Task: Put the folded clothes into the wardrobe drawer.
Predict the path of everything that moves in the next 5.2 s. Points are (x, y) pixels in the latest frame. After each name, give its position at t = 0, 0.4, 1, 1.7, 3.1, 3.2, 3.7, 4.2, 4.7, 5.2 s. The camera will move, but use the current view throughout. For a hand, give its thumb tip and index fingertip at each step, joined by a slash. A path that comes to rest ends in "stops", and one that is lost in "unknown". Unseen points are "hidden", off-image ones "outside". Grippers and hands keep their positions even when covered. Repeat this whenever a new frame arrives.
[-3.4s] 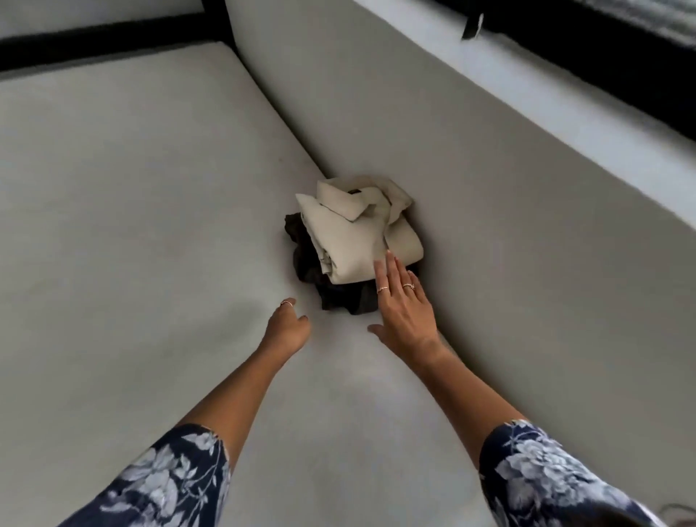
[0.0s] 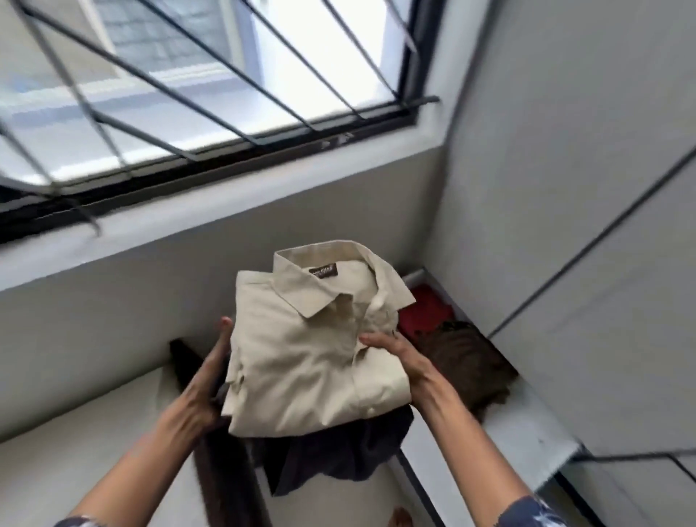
stack of folded clothes with cream shirt on top: hidden hidden (515, 444) (484, 454) (490, 454) stops
white wardrobe drawer with black handle: (478, 418) (478, 418) (478, 418) (478, 418) (492, 405) (488, 404) (497, 386) (529, 368) (554, 358) (545, 354)

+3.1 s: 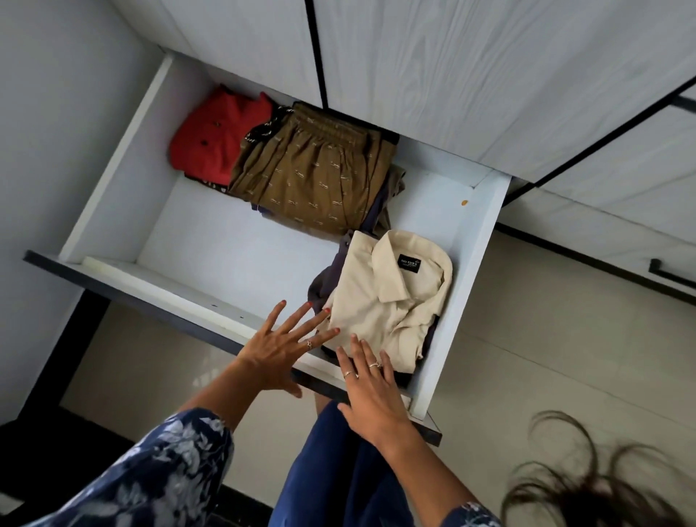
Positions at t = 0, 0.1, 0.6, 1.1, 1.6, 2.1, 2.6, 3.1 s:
white wardrobe drawer with black handle: (277, 255) (273, 256) (270, 196) (310, 79) outside (341, 22) (352, 43) (342, 50)
left hand: (309, 391)/(337, 325) (297, 384)/(333, 323) (304, 353)/(350, 291) (331, 284)/(379, 224) (359, 200)/(343, 129) (344, 168)/(349, 161) (366, 169)/(347, 126) (342, 160)/(338, 142)
right hand: (336, 393)/(341, 336) (347, 399)/(339, 341) (358, 384)/(345, 306) (394, 321)/(375, 251) (430, 245)/(434, 194) (407, 211)/(432, 193) (420, 195)/(445, 168) (413, 167)/(434, 148)

